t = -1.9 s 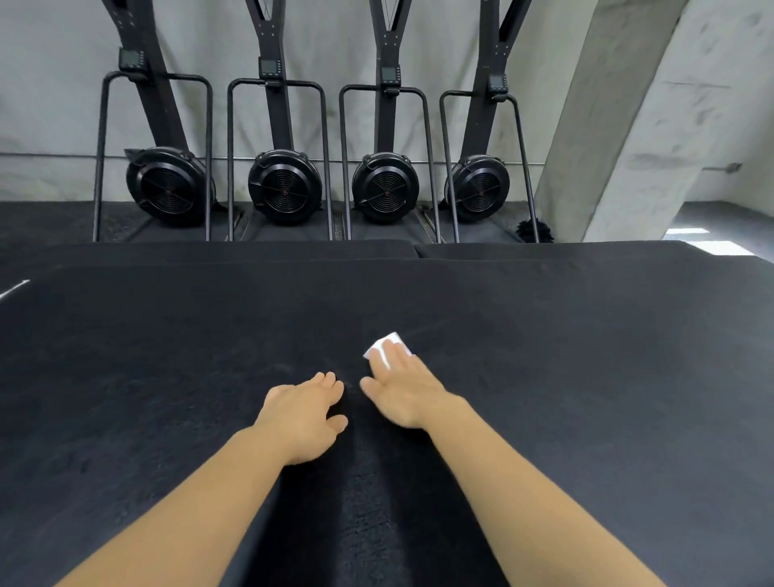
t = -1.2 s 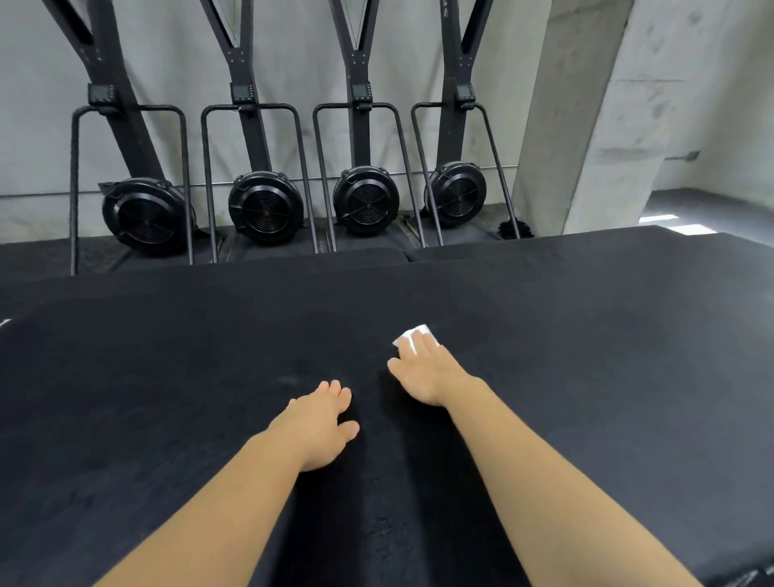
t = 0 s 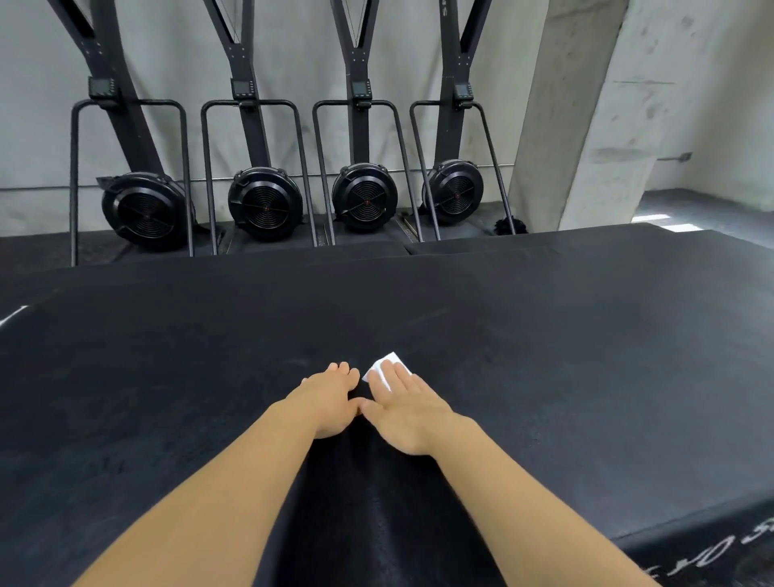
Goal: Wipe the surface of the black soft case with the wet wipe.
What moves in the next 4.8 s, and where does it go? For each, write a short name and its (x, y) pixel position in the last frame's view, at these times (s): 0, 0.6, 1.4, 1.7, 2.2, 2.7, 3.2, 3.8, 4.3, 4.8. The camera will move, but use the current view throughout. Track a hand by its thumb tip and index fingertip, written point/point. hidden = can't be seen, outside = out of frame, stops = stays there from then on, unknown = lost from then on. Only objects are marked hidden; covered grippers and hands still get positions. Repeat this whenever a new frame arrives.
white wet wipe: (387, 367) (464, 330) (419, 341) (475, 327) (387, 386) (482, 356) (400, 408) (468, 378) (458, 394) (478, 396)
left hand: (361, 398)/(356, 366) (362, 394)/(356, 360) (363, 395)/(357, 359) (362, 395)/(357, 361) (363, 400)/(356, 371) (367, 435)/(358, 406) (367, 437)/(355, 418) (368, 437)/(358, 405) (366, 438)/(356, 406) (367, 437)/(355, 398)
right hand: (364, 396)/(367, 371) (448, 345)/(446, 331) (411, 364)/(403, 351) (458, 344)/(458, 330) (379, 416)/(371, 389) (460, 377)/(461, 358) (392, 441)/(380, 419) (449, 407)/(445, 386) (444, 426)/(432, 408) (452, 426)/(450, 399)

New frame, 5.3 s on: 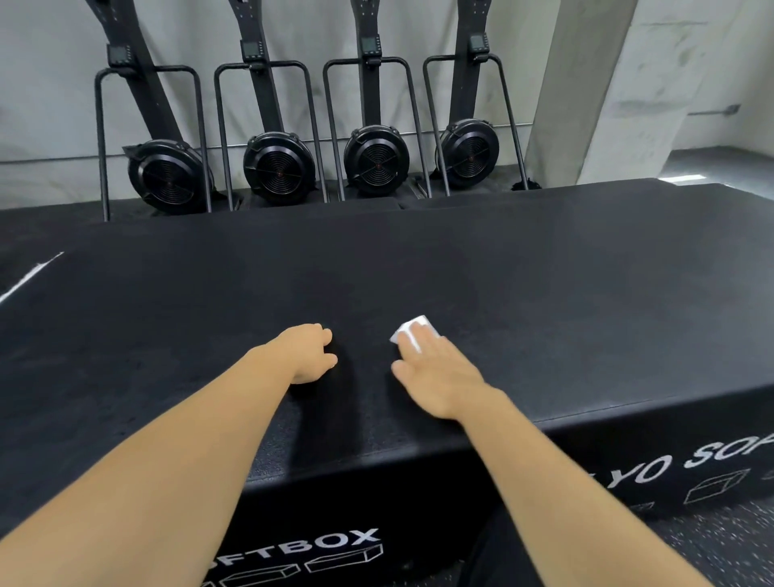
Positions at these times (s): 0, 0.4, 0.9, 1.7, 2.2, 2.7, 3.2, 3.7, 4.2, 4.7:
white wet wipe: (414, 330) (454, 324) (406, 355) (371, 382) (484, 356) (389, 400) (467, 386) (432, 413) (423, 419) (511, 391)
left hand: (332, 351)/(328, 325) (332, 351)/(328, 323) (332, 351)/(326, 325) (330, 353)/(323, 336) (353, 397)/(339, 358) (351, 403)/(335, 368) (347, 406)/(335, 374) (347, 405)/(332, 379) (348, 405)/(332, 377) (354, 391)/(335, 392)
right hand: (398, 357)/(392, 342) (428, 345)/(432, 327) (388, 387)/(385, 367) (343, 424)/(354, 377) (457, 375)/(463, 356) (367, 439)/(369, 407) (437, 414)/(442, 392) (415, 456)/(406, 428) (386, 466)/(394, 430) (502, 424)/(491, 408)

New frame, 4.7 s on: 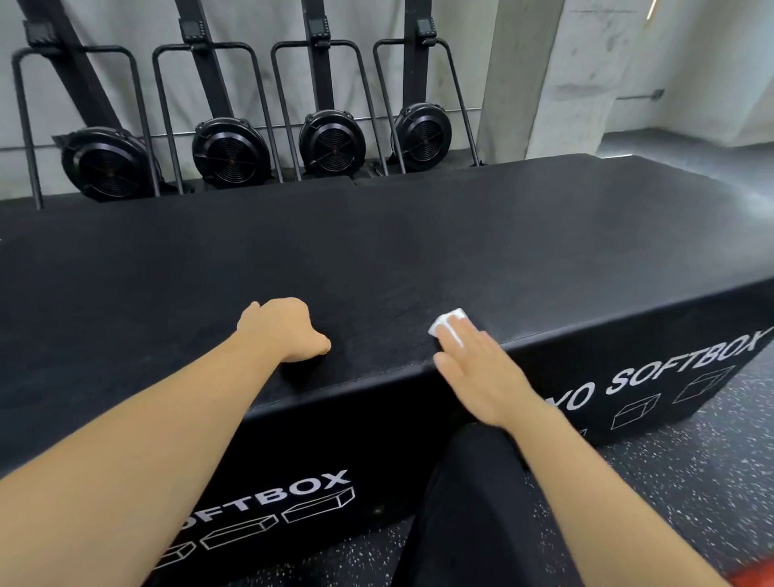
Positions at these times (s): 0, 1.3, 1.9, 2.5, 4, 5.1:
white wet wipe: (449, 323) (500, 296) (462, 287) (385, 302) (483, 267) (465, 263)
left hand: (314, 339)/(296, 340) (354, 310)/(326, 285) (352, 311)/(328, 290) stops
right hand: (442, 350)/(434, 340) (475, 305)/(479, 302) (452, 309)/(446, 303) (353, 326)/(370, 304) (472, 280)/(465, 277) (449, 273)/(449, 270)

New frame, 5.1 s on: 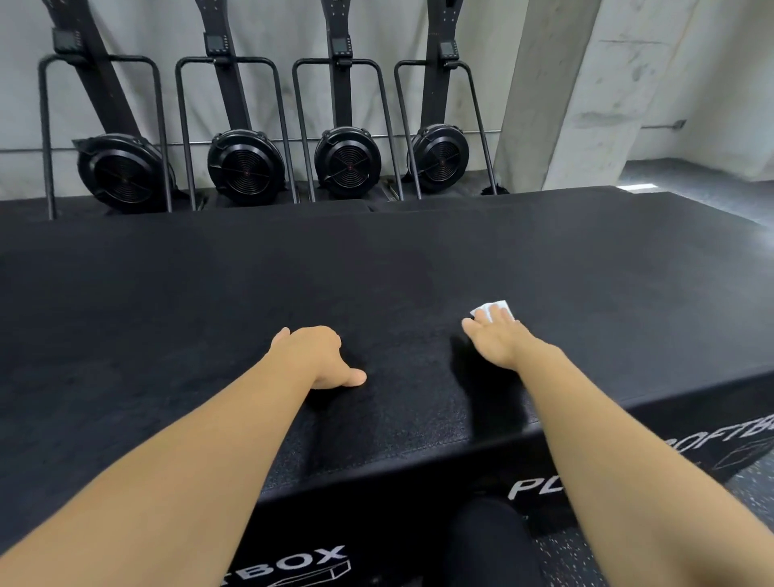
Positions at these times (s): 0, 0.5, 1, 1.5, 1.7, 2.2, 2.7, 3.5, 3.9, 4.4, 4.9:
white wet wipe: (491, 312) (384, 336) (494, 307) (384, 320) (459, 299) (409, 298) (464, 271) (422, 275) (455, 263) (395, 274) (438, 270)
left hand: (365, 367)/(336, 338) (366, 369)/(335, 353) (367, 368)/(337, 339) (352, 341)/(331, 328) (377, 336)/(351, 286) (378, 341)/(359, 296) (378, 340)/(359, 284) (382, 351)/(337, 306) (383, 349)/(340, 310) stops
right hand: (472, 324)/(471, 318) (384, 354)/(374, 351) (471, 315)/(476, 306) (375, 339)/(365, 331) (448, 317)/(440, 310) (390, 324)/(394, 302) (460, 291)/(449, 277) (417, 294)/(404, 286) (437, 277)/(439, 266) (391, 292)/(378, 283) (421, 284)/(422, 273)

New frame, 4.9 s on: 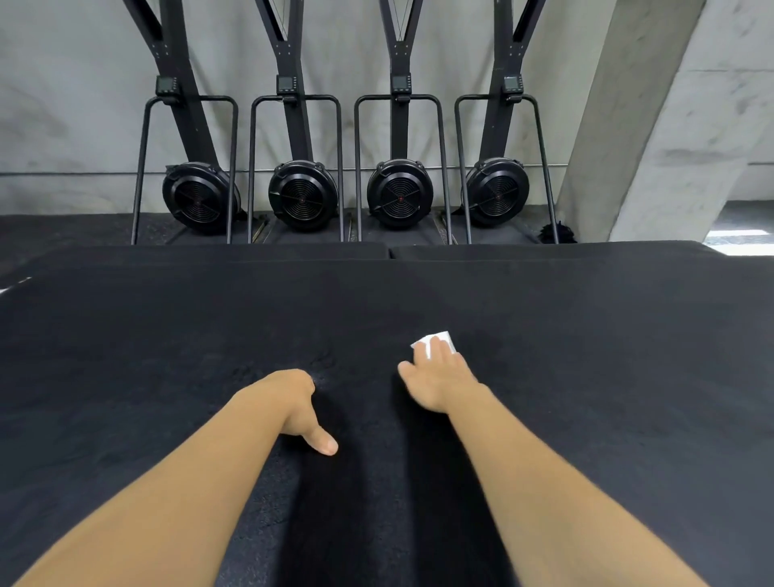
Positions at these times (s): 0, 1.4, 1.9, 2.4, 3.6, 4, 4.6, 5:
white wet wipe: (433, 344) (358, 333) (463, 317) (339, 339) (365, 314) (450, 299) (371, 295) (452, 284)
left hand: (334, 448)/(307, 385) (335, 449)/(307, 397) (336, 448)/(308, 395) (336, 449)/(307, 400) (334, 372)/(309, 356) (345, 315)/(328, 300) (335, 314)/(324, 298) (337, 315)/(324, 297)
right hand: (406, 361)/(417, 343) (346, 351)/(342, 337) (438, 327)/(449, 315) (321, 359)/(322, 343) (347, 333)/(347, 320) (431, 309)/(437, 301) (358, 306)/(354, 303) (430, 290)/(440, 284)

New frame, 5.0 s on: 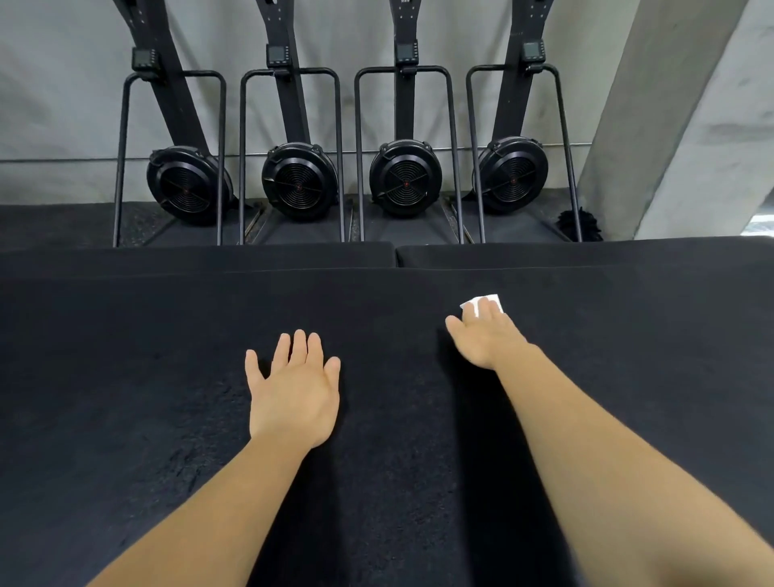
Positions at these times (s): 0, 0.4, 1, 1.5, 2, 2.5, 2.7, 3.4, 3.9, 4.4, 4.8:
white wet wipe: (481, 305) (344, 315) (476, 289) (335, 298) (468, 278) (319, 285) (367, 274) (362, 279) (437, 275) (391, 304) (443, 285)
left hand: (327, 357)/(309, 328) (324, 366)/(311, 327) (327, 355)/(308, 326) (328, 354)/(311, 322) (328, 356)/(309, 327) (326, 357)/(308, 325) (329, 354)/(310, 325) (328, 355)/(309, 325) (327, 355)/(309, 326) (330, 354)/(310, 325) (344, 351)/(326, 317)
right hand: (452, 315)/(463, 303) (317, 335)/(325, 317) (448, 298)/(462, 287) (316, 316)/(318, 302) (445, 286)/(453, 277) (301, 299)/(303, 299) (352, 287)/(350, 275) (337, 295)/(345, 284) (421, 287)/(421, 275) (368, 326)/(371, 308) (433, 302)/(426, 288)

